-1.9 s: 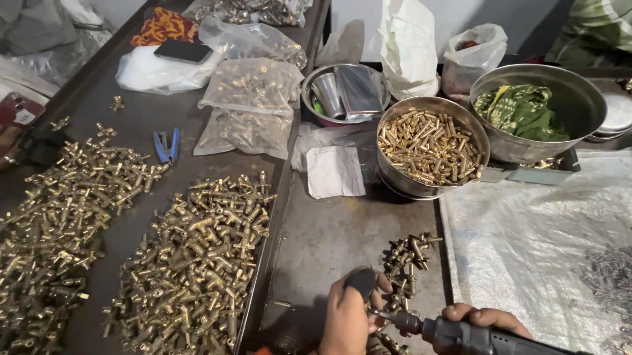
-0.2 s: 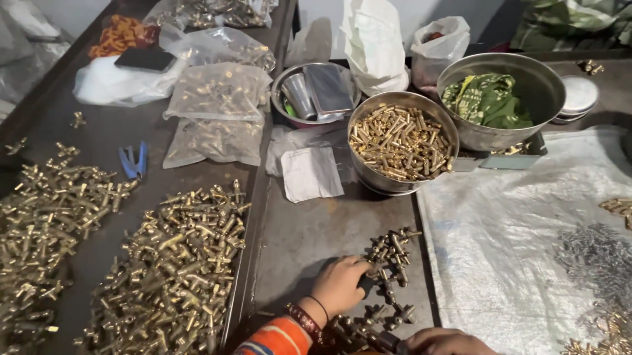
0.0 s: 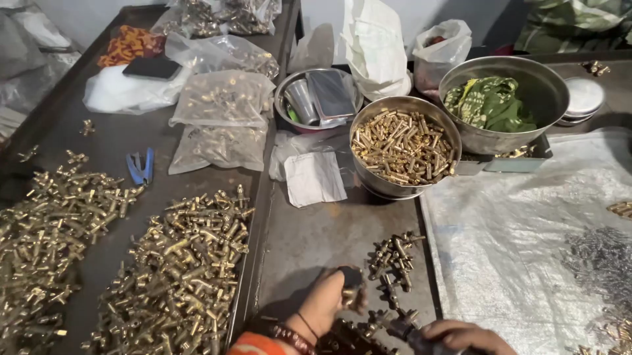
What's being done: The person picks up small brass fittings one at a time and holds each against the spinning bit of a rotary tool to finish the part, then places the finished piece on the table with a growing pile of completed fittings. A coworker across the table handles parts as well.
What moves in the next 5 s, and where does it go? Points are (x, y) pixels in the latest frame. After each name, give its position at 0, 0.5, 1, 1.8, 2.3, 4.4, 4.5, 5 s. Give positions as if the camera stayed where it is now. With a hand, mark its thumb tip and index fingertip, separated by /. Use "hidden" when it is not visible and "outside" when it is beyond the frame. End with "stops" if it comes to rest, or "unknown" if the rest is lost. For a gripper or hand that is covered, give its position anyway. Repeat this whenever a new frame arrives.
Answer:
grey rotary tool: (430, 343) (462, 340) (478, 333) (480, 327) (457, 341) hidden (433, 337) (413, 348)
brass fitting: (351, 294) (359, 309) (356, 316) (369, 325) hidden hidden hidden hidden
left hand: (357, 275)/(365, 280) (365, 280)/(380, 306) (361, 277)/(372, 304) (361, 298)/(380, 303) (360, 274)/(363, 255) (272, 257)/(268, 256) (259, 246)/(254, 237) (381, 290)/(380, 275)
right hand: (469, 353)/(450, 340) (497, 338)/(474, 322) (485, 344)/(469, 309) (477, 331)/(456, 296) (493, 349)/(472, 329) unknown

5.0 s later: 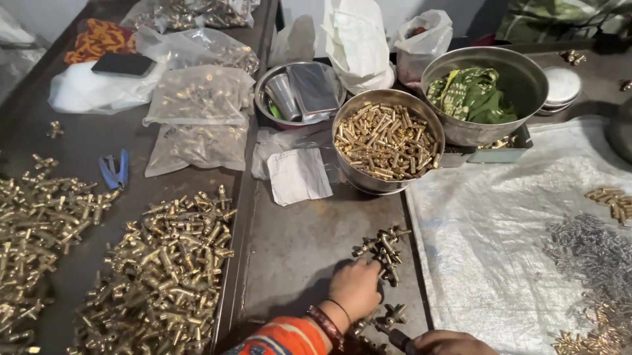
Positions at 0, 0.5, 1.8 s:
grey rotary tool: (407, 344) (443, 340) (405, 343)
left hand: (371, 290)/(370, 274) (358, 281)/(362, 301) (333, 289)/(338, 298)
right hand: (438, 346)/(424, 347) (475, 337)/(451, 324) (454, 354)/(441, 347)

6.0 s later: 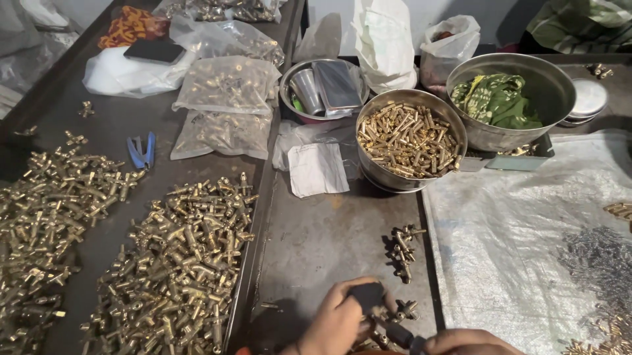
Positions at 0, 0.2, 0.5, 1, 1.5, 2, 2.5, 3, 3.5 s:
grey rotary tool: hidden (414, 344) (419, 343) (428, 339) (441, 335) (447, 341) (457, 340) (454, 344) (454, 338)
brass fitting: hidden hidden hidden hidden (342, 283) (354, 312) (353, 305) (358, 321) hidden
left hand: (369, 286)/(383, 300) (262, 249)/(255, 243) (386, 252)/(392, 241) (384, 276)/(386, 276) (345, 261)/(350, 266) (359, 282)/(367, 301) (351, 273)/(376, 294) (356, 279)/(378, 291) (285, 269)/(304, 271)

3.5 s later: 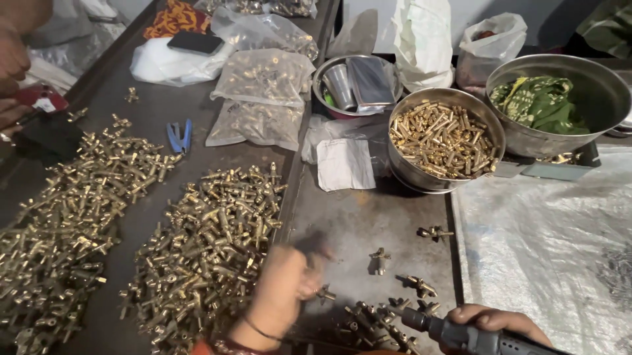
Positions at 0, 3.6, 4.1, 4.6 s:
grey rotary tool: (474, 340) (464, 345) (459, 345) (455, 345)
brass fitting: (380, 260) (393, 296) (395, 305) hidden
left hand: (306, 255)/(325, 259) (397, 270)/(405, 293) (397, 273)/(412, 289) (308, 251)/(308, 246)
right hand: (510, 343)/(487, 321) (514, 353)/(493, 335) unknown

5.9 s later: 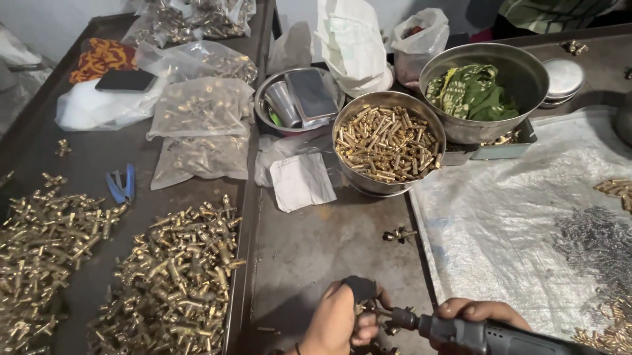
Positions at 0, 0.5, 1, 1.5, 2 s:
brass fitting: (364, 309) (359, 321) (368, 327) (364, 329) hidden
left hand: (368, 286)/(382, 304) (357, 276)/(389, 307) (361, 289)/(384, 295) (364, 292)/(386, 302) (349, 261)/(352, 235)
right hand: (500, 337)/(472, 314) (483, 334)/(466, 299) (478, 333)/(455, 302) (491, 340)/(465, 310) (465, 353)/(445, 347)

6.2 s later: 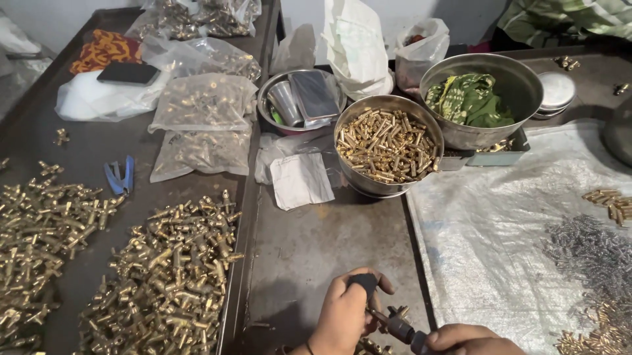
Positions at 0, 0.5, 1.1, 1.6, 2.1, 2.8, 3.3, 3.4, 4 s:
brass fitting: (369, 309) (377, 312) (385, 254) (428, 278) (470, 302) (474, 288) (472, 274) (469, 275) (438, 290)
left hand: (369, 275)/(386, 292) (380, 282)/(395, 298) (388, 235)/(401, 250) (517, 296)/(517, 306) (491, 280)/(499, 304) (489, 266)/(501, 268) (479, 242)/(498, 262) (474, 235)/(496, 260) (440, 246)/(458, 272)

